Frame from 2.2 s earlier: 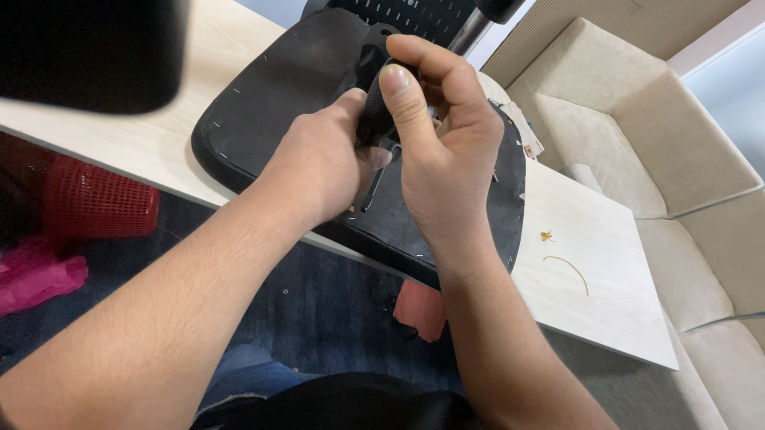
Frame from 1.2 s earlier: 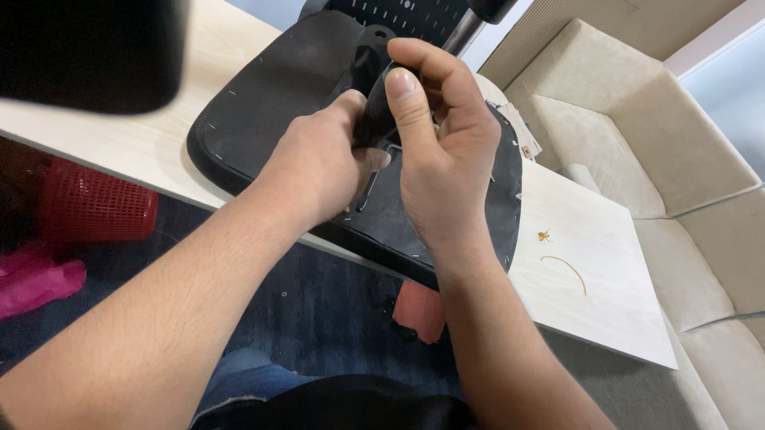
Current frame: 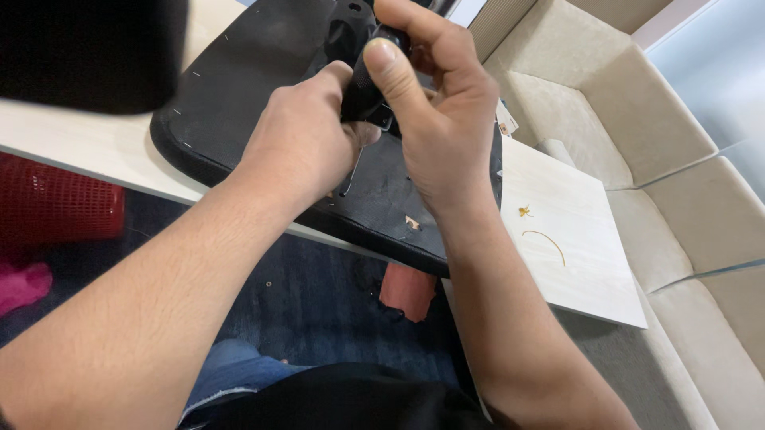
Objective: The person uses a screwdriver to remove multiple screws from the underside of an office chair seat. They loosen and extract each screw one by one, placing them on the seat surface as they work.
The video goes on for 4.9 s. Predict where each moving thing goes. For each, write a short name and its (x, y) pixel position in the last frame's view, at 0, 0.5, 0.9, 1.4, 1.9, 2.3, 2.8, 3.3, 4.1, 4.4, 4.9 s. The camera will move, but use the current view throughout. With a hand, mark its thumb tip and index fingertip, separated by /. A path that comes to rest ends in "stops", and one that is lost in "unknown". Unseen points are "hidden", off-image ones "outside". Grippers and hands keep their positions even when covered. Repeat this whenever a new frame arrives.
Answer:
black-handled screwdriver: (359, 100) (349, 96) (332, 104) (313, 101) (330, 113) (402, 124) (428, 151) (464, 196) (453, 216) (453, 210) (475, 244)
black office chair: (329, 113) (329, 113) (329, 113) (329, 113) (329, 113) (329, 113) (329, 113) (329, 113) (329, 113) (282, 72) (301, 77)
long silver screw: hidden hidden hidden hidden hidden hidden (337, 187) hidden hidden (264, 124) (264, 124)
left hand: (374, 126)/(359, 99) (370, 130)/(355, 90) (358, 147)/(350, 132) (339, 166)/(340, 156) (323, 186)/(327, 188) (336, 191)/(323, 185) (337, 194)/(339, 189) (325, 174)/(314, 167) (291, 178)/(277, 138) (297, 179)/(290, 148) (380, 222)/(379, 216)
right hand: (384, 51)/(387, 21) (375, 55)/(378, 19) (348, 47)/(345, 6) (320, 73)/(312, 27) (357, 93)/(341, 54) (465, 86)/(479, 44) (500, 114)/(515, 87) (524, 197)/(509, 197) (505, 236)/(483, 235) (505, 235)/(486, 232) (536, 269)/(513, 262)

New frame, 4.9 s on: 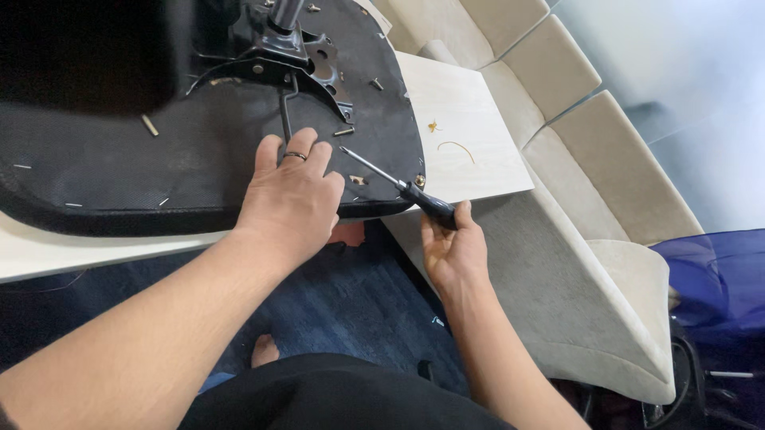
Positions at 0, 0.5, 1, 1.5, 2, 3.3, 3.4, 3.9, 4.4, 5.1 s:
black-handled screwdriver: (411, 192) (418, 235) (394, 224) (380, 233) (387, 194) (388, 188) (387, 188) (383, 184) stops
black office chair: (219, 82) (235, 89) stops
left hand: (328, 206)/(323, 198) (307, 191)/(303, 199) (310, 186)/(305, 193) (330, 197)/(328, 202) (327, 198)/(323, 198) stops
right hand: (469, 204)/(447, 200) (484, 246)/(465, 253) (436, 240)/(449, 230) (410, 239)/(413, 235) (407, 192)/(425, 163) (406, 185)/(423, 154) (401, 182)/(425, 160) (403, 165)/(406, 142) (405, 167)/(415, 121) (407, 168)/(426, 138)

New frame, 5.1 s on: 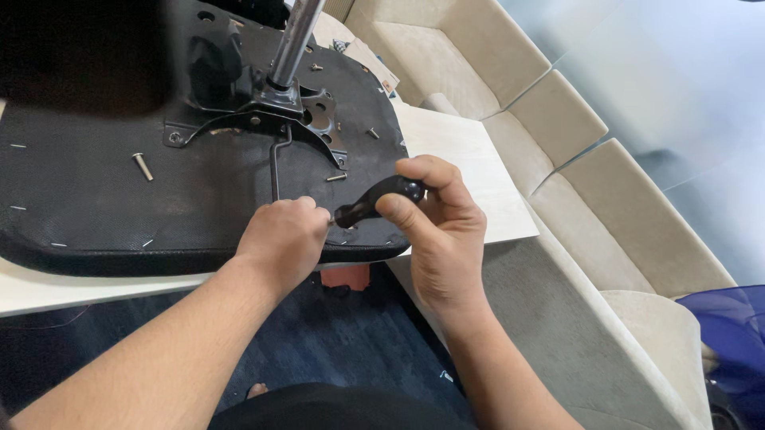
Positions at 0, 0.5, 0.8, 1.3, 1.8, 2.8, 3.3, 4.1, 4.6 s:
right hand: (381, 199)/(398, 169) (409, 189)/(414, 153) (406, 188)/(412, 163) (402, 192)/(404, 163) (404, 194)/(401, 161) (394, 219)/(396, 168) (390, 217)/(396, 176) (381, 233)/(398, 186) (396, 218)/(406, 182)

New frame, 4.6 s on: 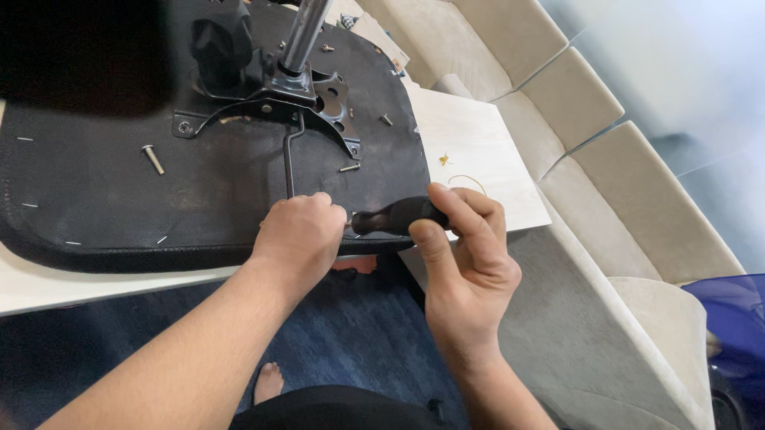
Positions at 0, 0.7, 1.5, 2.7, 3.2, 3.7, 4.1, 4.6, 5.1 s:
right hand: (418, 224)/(431, 186) (413, 240)/(427, 198) (415, 235)/(419, 187) (424, 237)/(425, 194) (423, 233)/(430, 194) (409, 229)/(426, 189) (416, 227)/(424, 200) (427, 232)/(426, 194) (413, 234)/(426, 195)

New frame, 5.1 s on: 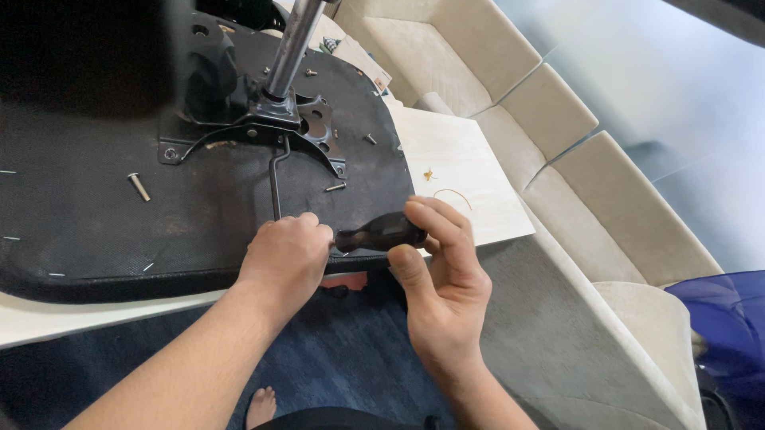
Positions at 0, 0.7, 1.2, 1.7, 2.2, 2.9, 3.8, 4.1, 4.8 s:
black-handled screwdriver: (360, 239) (356, 235) (372, 231) (377, 232) (379, 234) (358, 283) (310, 277) (274, 276) (292, 272)
left hand: (321, 245)/(321, 247) (319, 243)/(318, 247) (357, 270)/(340, 236) (291, 248)/(302, 185) (263, 248)/(268, 224) (238, 241)/(231, 229) (236, 247)/(242, 230) (233, 249)/(242, 234) (232, 250)/(234, 238)
right hand: (398, 250)/(409, 212) (406, 246)/(401, 199) (414, 232)/(414, 208) (416, 234)/(411, 218) (406, 247)/(422, 224) (401, 317)/(403, 307) (375, 294)/(361, 285) (301, 317)/(311, 289) (326, 292)/(327, 268)

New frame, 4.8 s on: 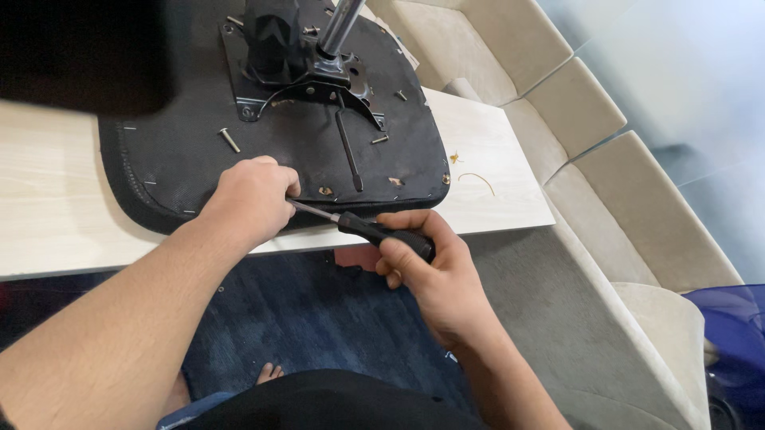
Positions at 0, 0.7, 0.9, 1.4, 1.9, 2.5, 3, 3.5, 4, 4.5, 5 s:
right hand: (385, 244)/(383, 226) (415, 221)/(394, 209) (379, 258)/(382, 246) (384, 249)/(385, 214) (398, 253)/(395, 209) (388, 233)/(382, 219) (388, 260)/(389, 239) (387, 260)/(390, 239) (392, 230)/(395, 199) (424, 212)/(399, 207) (399, 215)/(379, 205)

